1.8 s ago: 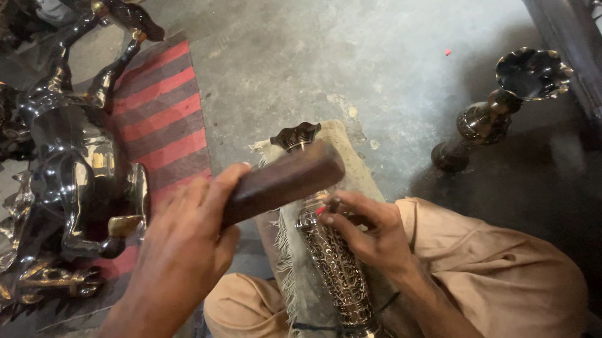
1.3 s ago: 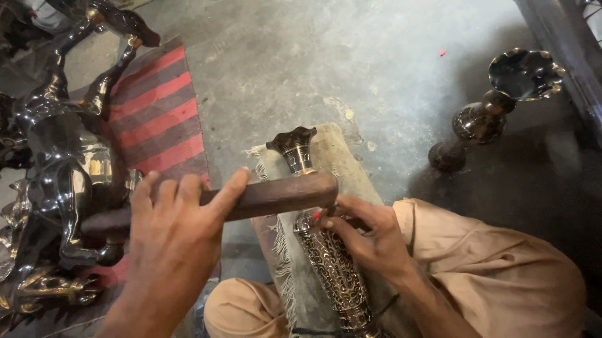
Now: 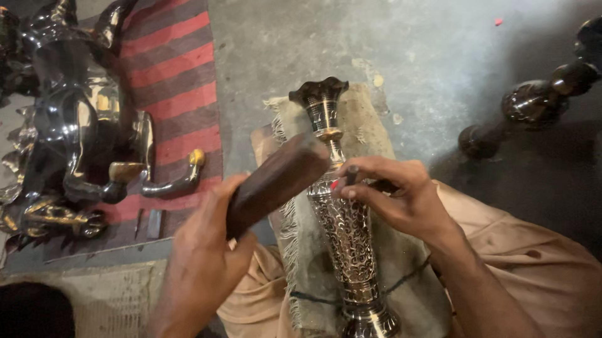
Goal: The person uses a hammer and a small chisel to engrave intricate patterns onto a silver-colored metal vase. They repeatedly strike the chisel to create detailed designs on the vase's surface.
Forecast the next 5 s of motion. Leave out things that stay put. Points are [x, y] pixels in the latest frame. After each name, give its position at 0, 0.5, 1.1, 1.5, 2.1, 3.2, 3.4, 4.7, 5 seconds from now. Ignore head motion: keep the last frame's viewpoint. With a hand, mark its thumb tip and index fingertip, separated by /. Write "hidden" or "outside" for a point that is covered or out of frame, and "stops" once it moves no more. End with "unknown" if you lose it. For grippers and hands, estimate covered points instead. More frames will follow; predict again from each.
dark wooden mallet stick: [249, 205] [239, 185] [238, 178] [234, 181] [239, 180] [235, 214] [235, 230] [223, 207] [219, 207]
small chisel with red band: [344, 179] [340, 179] [336, 182] [334, 184] [331, 188] [323, 182] [323, 185] [318, 186] [319, 191]
left hand: [249, 229]/[240, 174] [223, 214]/[240, 153] [236, 206]/[239, 152] [237, 200]/[230, 145] [239, 203]/[238, 145] [237, 238]/[229, 189] [250, 254]/[228, 213] [222, 225]/[221, 174] [221, 225]/[221, 170]
right hand: [347, 191]/[337, 172] [344, 194]/[338, 168] [343, 197]/[335, 171] [340, 197]/[332, 177] [338, 195]/[330, 188] [329, 192]/[314, 176] [332, 194]/[313, 180] [327, 191]/[313, 181] [329, 190]/[312, 182]

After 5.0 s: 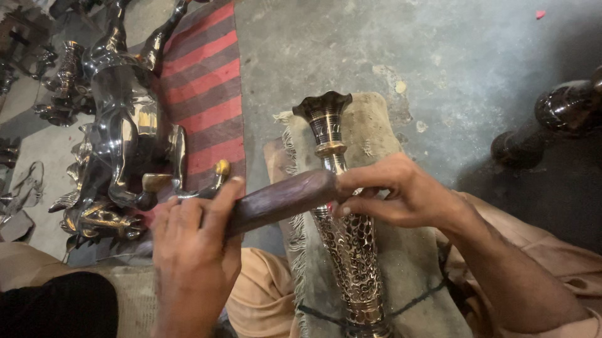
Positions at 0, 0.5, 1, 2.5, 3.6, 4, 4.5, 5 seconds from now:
dark wooden mallet stick: [235, 216] [231, 214] [232, 209] [259, 238] [232, 198] [245, 199] [240, 196] [247, 180]
small chisel with red band: [334, 202] [336, 199] [341, 202] [364, 190] [352, 190] [348, 195] [344, 198] [343, 192]
left hand: [238, 234]/[235, 181] [245, 231]/[233, 177] [240, 220]/[238, 172] [300, 254]/[274, 223] [228, 213]/[244, 160] [242, 214]/[253, 162] [237, 212]/[248, 162] [242, 217]/[247, 159]
right hand: [344, 201]/[326, 193] [347, 203]/[330, 196] [350, 205]/[333, 202] [371, 205]/[359, 180] [359, 202]/[347, 185] [355, 204]/[347, 191] [350, 205]/[341, 194] [350, 207]/[340, 190]

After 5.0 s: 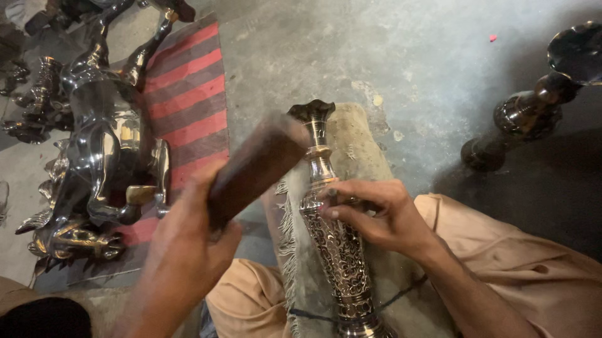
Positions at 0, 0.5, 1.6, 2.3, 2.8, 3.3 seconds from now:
dark wooden mallet stick: [235, 190] [226, 202] [266, 293] [266, 293] [280, 268] [182, 223]
small chisel with red band: [328, 199] [333, 204] [450, 213] [394, 190] [380, 182] hidden
engraved metal vase: [334, 227] [334, 227] [358, 218] [344, 226] stops
left hand: [230, 225]/[235, 168] [226, 213]/[237, 163] [417, 308]/[428, 293] [419, 326]/[410, 307] [314, 294]/[309, 237] [275, 193]/[286, 148]
right hand: [335, 213]/[326, 197] [337, 212]/[326, 202] [448, 214]/[454, 199] [389, 205]/[392, 180] [378, 190]/[381, 171] [385, 182]/[386, 169]

